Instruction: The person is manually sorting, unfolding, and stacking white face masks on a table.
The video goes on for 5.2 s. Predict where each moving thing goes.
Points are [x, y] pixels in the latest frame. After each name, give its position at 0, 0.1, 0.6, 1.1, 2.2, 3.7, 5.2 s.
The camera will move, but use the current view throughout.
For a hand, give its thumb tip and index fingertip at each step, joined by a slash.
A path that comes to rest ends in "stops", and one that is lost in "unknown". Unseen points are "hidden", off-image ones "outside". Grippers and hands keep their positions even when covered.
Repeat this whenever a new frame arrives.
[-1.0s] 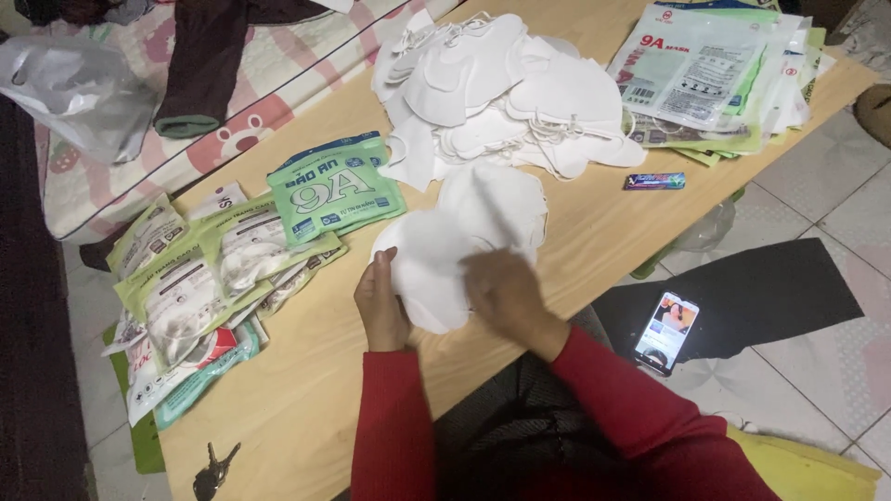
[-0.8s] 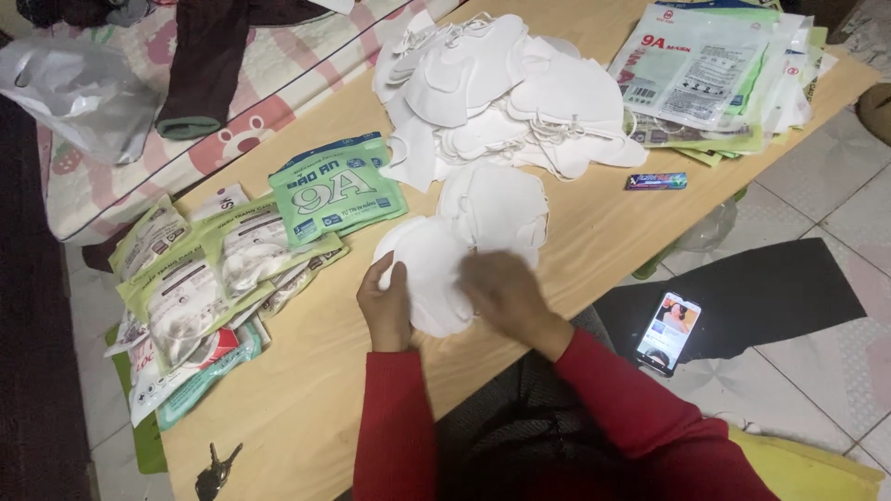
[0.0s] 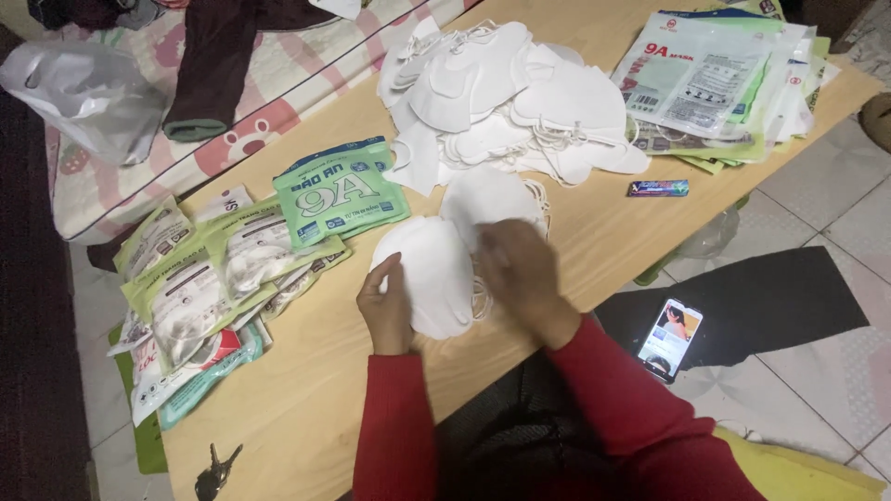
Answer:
stack of white face masks: [429, 276] [420, 273] [428, 276] [430, 279] [462, 314] [438, 291] [446, 306]
single white face mask: hidden hidden [487, 209] [463, 237] hidden hidden hidden
left hand: [395, 264]/[395, 253] [384, 256]/[396, 251] [396, 268]/[382, 249] [388, 256]/[391, 253] [434, 275]/[434, 266] [426, 296]/[417, 307] [420, 299]/[426, 266]
right hand: [484, 249]/[481, 233] [445, 275]/[444, 262] [496, 265]/[498, 233] [478, 270]/[473, 254] [478, 311]/[466, 266] [468, 299]/[472, 259] [467, 311]/[471, 296]

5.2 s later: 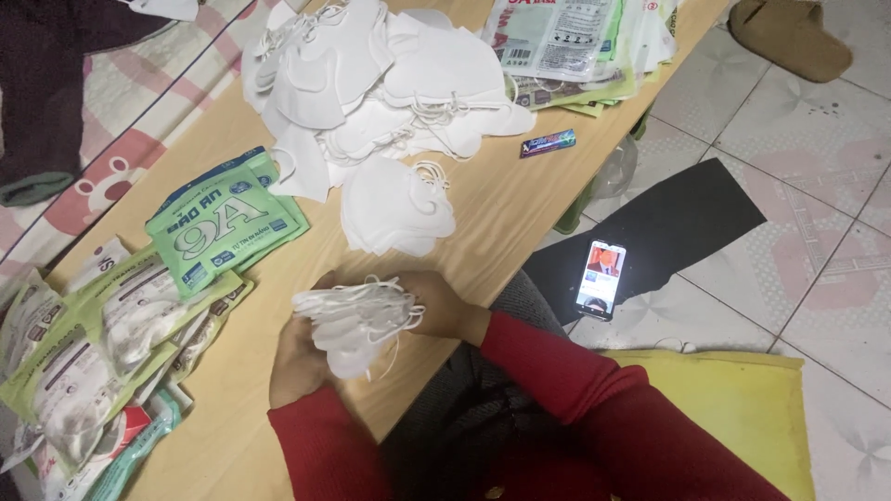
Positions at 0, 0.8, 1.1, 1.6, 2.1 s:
stack of white face masks: [356, 321] [336, 292] [297, 285] [291, 283] [285, 275]
left hand: [323, 324]/[324, 286] [351, 306]/[315, 262] [265, 276]/[251, 269] [262, 288]/[278, 277] [263, 272]/[274, 252]
right hand: [380, 321]/[383, 302] [357, 314]/[363, 286] [329, 250]/[311, 242] [337, 275]/[317, 260] [333, 260]/[318, 221]

